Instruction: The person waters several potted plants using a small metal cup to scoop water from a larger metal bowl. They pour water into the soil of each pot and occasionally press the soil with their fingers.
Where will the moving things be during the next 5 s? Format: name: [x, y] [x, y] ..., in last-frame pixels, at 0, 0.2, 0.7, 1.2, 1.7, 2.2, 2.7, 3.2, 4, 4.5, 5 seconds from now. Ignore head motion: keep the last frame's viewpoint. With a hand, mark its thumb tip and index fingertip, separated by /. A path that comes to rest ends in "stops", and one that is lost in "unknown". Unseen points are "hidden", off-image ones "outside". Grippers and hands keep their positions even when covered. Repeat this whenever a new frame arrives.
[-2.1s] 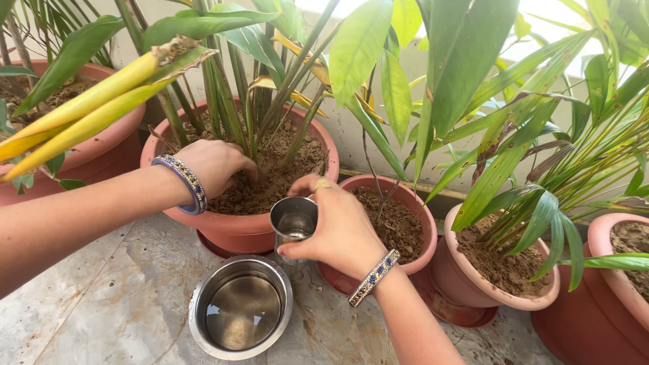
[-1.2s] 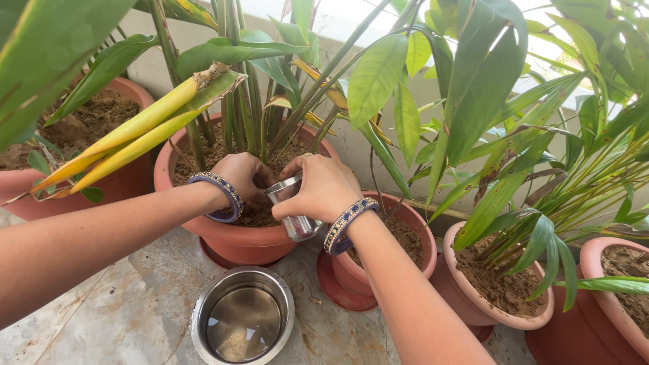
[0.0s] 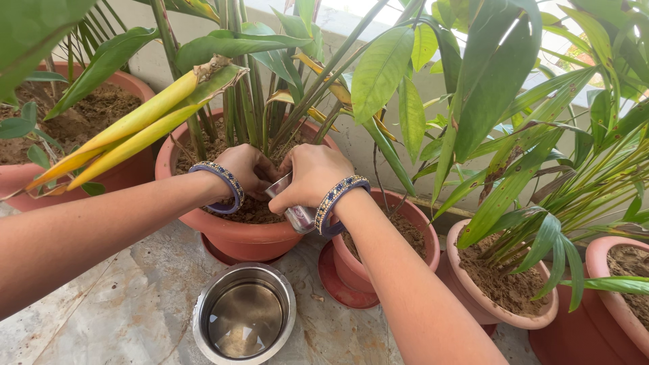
small steel cup: [292, 202] [296, 200] [297, 197] [303, 192] [322, 204] [313, 229] [304, 236] stops
left hand: [268, 189]/[276, 181] [270, 187]/[280, 181] [272, 183]/[281, 177] [258, 209]/[276, 194] [251, 208]/[232, 189] [289, 200]/[289, 178] [233, 190]/[260, 186] [260, 198]/[249, 172] [276, 213]/[290, 187] [256, 197]/[274, 192] [269, 211]/[295, 196]
right hand: [280, 210]/[290, 179] [285, 210]/[295, 177] [285, 207]/[297, 176] [288, 199]/[300, 165] [304, 220]/[321, 172] [297, 250]/[305, 201] [292, 256]/[293, 212] [289, 260]/[287, 215] stops

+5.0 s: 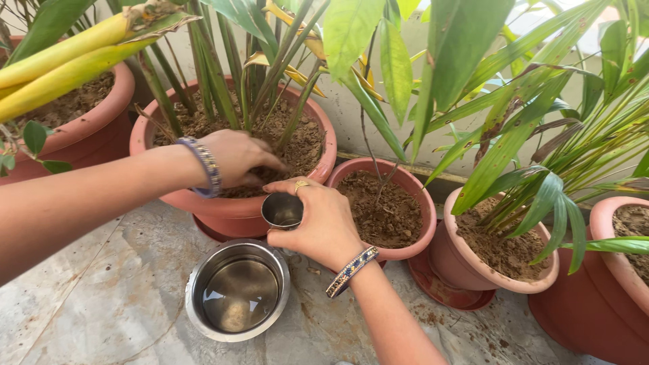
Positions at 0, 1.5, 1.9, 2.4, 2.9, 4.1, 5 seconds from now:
small steel cup: [283, 213] [285, 210] [286, 212] [328, 204] [433, 196] [393, 202] [422, 200]
left hand: [254, 186]/[282, 170] [250, 159]/[277, 154] [240, 188]/[266, 178] [269, 171]/[283, 151] [380, 215]/[369, 204] [379, 222]/[372, 208] [373, 226]/[375, 200]
right hand: [273, 236]/[270, 190] [274, 232]/[274, 190] [277, 234]/[274, 192] [307, 224]/[332, 174] [409, 204]/[435, 160] [391, 211]/[410, 164] [402, 199]/[436, 166]

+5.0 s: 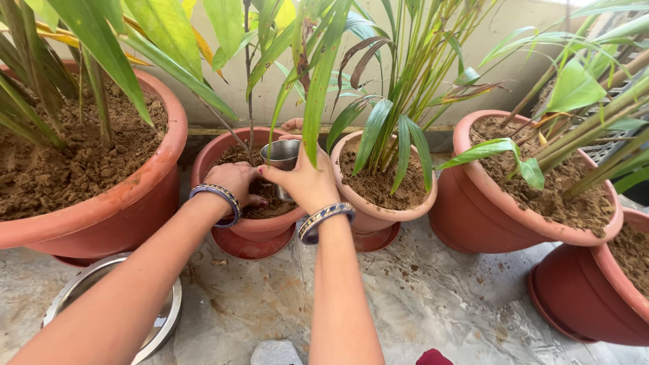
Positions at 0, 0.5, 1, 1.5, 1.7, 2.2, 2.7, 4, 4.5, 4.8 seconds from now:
small steel cup: [283, 164] [292, 168] [292, 163] [288, 160] [284, 159] [283, 160] [300, 159] [282, 161] [280, 168] [280, 166]
left hand: [263, 204]/[260, 177] [236, 192]/[255, 178] [253, 215]/[241, 187] [228, 184]/[241, 169] [255, 192]/[254, 160] [248, 193]/[238, 186] [242, 183]/[258, 177] [249, 196]/[238, 160] [236, 189]/[237, 182] [230, 186]/[244, 177]
right hand: [260, 169]/[286, 126] [265, 170]/[298, 145] [266, 162]/[306, 141] [267, 161]/[305, 144] [266, 160]/[302, 145] [266, 161]/[295, 138] [279, 155]/[312, 143] [262, 168]/[291, 135] [263, 175]/[279, 150] [264, 176]/[279, 151]

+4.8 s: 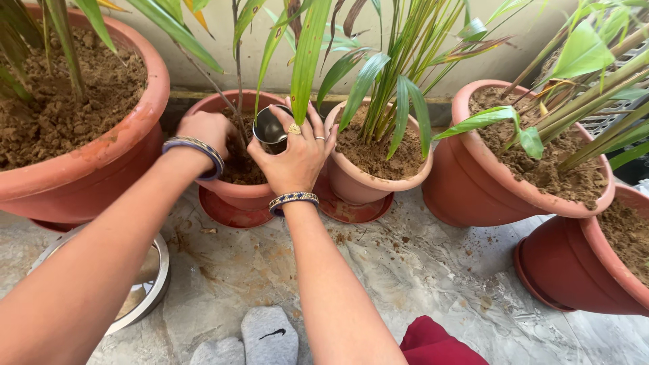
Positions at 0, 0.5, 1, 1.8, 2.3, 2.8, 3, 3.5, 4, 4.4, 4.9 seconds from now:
small steel cup: [272, 128] [269, 129] [270, 128] [289, 119] [287, 119] [269, 140] [238, 146] [208, 137] [210, 136] [194, 139] [161, 200]
left hand: [220, 151]/[234, 142] [241, 161]/[237, 146] [222, 153]/[230, 147] [248, 185]/[262, 173] [225, 144]/[230, 125] [247, 170]/[255, 121] [239, 164]/[247, 105] [227, 148]/[195, 95] [229, 147]/[198, 96] [212, 153]/[186, 98] [167, 229]/[150, 207]
right hand: [255, 138]/[271, 111] [252, 138]/[266, 111] [252, 139]/[271, 107] [268, 120]/[306, 96] [266, 120]/[307, 97] [251, 133]/[289, 115] [231, 140]/[263, 115] [293, 157]/[298, 132] [287, 159]/[287, 134] [245, 158]/[242, 138] [198, 204]/[193, 195]

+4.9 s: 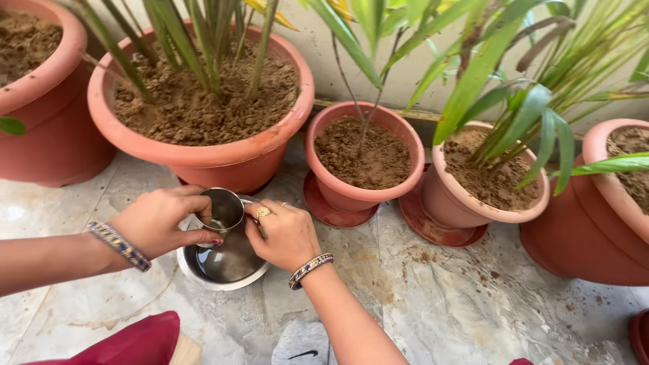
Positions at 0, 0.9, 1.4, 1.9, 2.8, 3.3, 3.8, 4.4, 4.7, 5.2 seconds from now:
small steel cup: [217, 214] [123, 279] [224, 190] [343, 160] [323, 157] [314, 154] [312, 152] [341, 144] [340, 147] [334, 152]
left hand: [220, 242]/[206, 219] [119, 303]/[104, 292] [209, 224]/[200, 209] [287, 146]/[286, 123] [289, 172]/[289, 164] [288, 174]/[291, 163] [287, 173]/[290, 163] [270, 184]/[271, 150] [260, 170]/[261, 162] [280, 134]/[293, 124]
right hand: [251, 221]/[247, 212] [194, 267]/[171, 248] [217, 242]/[200, 163] [325, 175]/[351, 134] [311, 171]/[334, 139] [302, 168]/[325, 130] [298, 164]/[325, 128] [321, 155]/[344, 135] [317, 156]/[341, 139] [312, 157]/[343, 138]

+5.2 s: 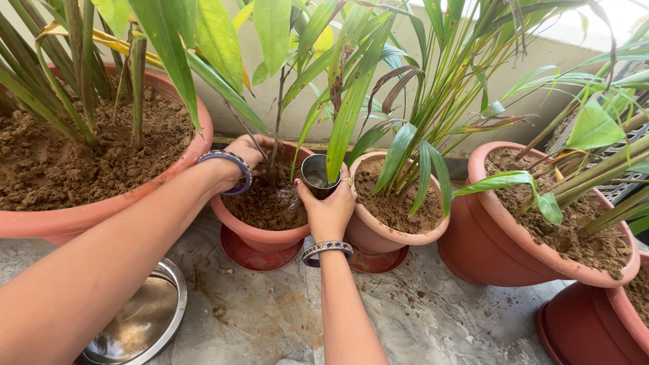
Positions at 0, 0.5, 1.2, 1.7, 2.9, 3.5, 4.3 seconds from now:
small steel cup: [320, 175] [321, 176] [324, 178] [331, 176] [352, 182] [341, 180] [318, 184]
left hand: [267, 158]/[281, 148] [259, 176]/[287, 169] [278, 182]/[300, 178] [252, 177]/[270, 171] [288, 204]/[311, 199] [285, 229]/[309, 212] [257, 222]/[243, 198]
right hand: [298, 181]/[329, 162] [298, 182]/[331, 164] [301, 177]/[344, 164] [306, 175]/[351, 159] [324, 183]/[357, 171] [315, 182]/[342, 187] [295, 188]/[335, 177]

